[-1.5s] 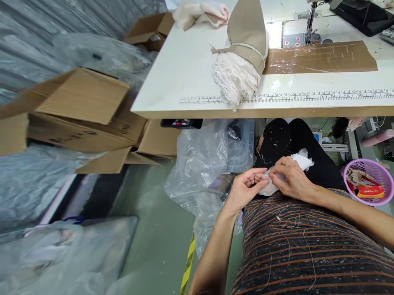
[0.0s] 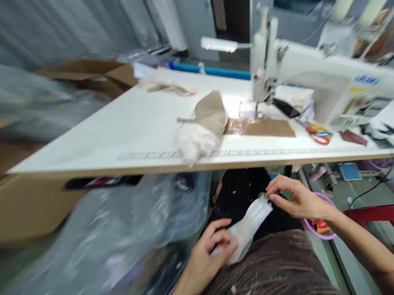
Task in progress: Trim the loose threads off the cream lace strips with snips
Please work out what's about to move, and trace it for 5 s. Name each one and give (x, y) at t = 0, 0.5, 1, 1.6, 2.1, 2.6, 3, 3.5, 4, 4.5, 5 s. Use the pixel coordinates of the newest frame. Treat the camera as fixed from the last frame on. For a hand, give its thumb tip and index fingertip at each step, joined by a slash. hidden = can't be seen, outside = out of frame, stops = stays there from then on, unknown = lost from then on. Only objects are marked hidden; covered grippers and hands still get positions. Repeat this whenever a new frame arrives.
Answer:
blue thread snips: hidden (314, 129) (281, 173) (250, 223) (249, 232) (245, 233) (246, 235) (269, 189) (293, 142) (300, 145) (300, 145)
right hand: (273, 191)/(270, 195) (321, 131)/(317, 131) (266, 194)/(264, 193) (245, 222)/(255, 233) (244, 237)/(257, 229) (235, 244)/(253, 231) (237, 242)/(255, 231) (255, 197)/(262, 197) (278, 165)/(266, 169) (248, 242)/(242, 248) (250, 231)/(247, 238)

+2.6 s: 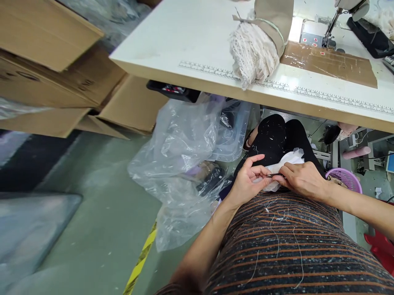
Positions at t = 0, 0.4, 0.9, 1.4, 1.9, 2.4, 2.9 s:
blue thread snips: (275, 175) (275, 176) (312, 144) (375, 90) (385, 96) stops
left hand: (276, 180)/(265, 157) (277, 181)/(266, 158) (273, 180)/(264, 160) (266, 184)/(267, 175) (267, 188)/(272, 183) (270, 180)/(274, 178) (250, 162)/(240, 152)
right hand: (270, 177)/(282, 175) (271, 177)/(284, 176) (316, 137)/(310, 146) (353, 111)/(332, 113) (279, 181)/(273, 183) (283, 173)/(281, 177) (279, 163)/(276, 155)

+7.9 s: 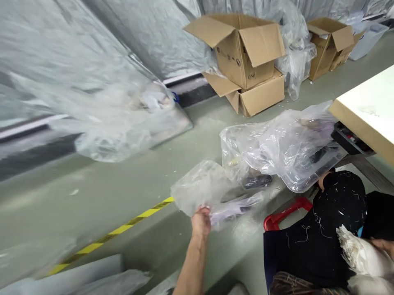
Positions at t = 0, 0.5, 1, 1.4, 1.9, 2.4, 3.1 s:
white fabric bundle: (372, 285) (372, 285) (372, 285) (372, 285) (371, 286) (361, 248) (263, 247)
cream lace bundle in tan wrap: hidden (382, 274) (382, 274) (385, 276) (362, 255) (336, 221) (248, 271)
clear plastic bag: (211, 193) (180, 189) (290, 242) (279, 241) (290, 254) (259, 239) (259, 294)
left hand: (206, 201)/(207, 201) outside/(34, 283) (249, 254)/(254, 235) (278, 254)/(268, 220) (299, 231)/(289, 212) (244, 204)/(251, 199) (223, 278)/(240, 237)

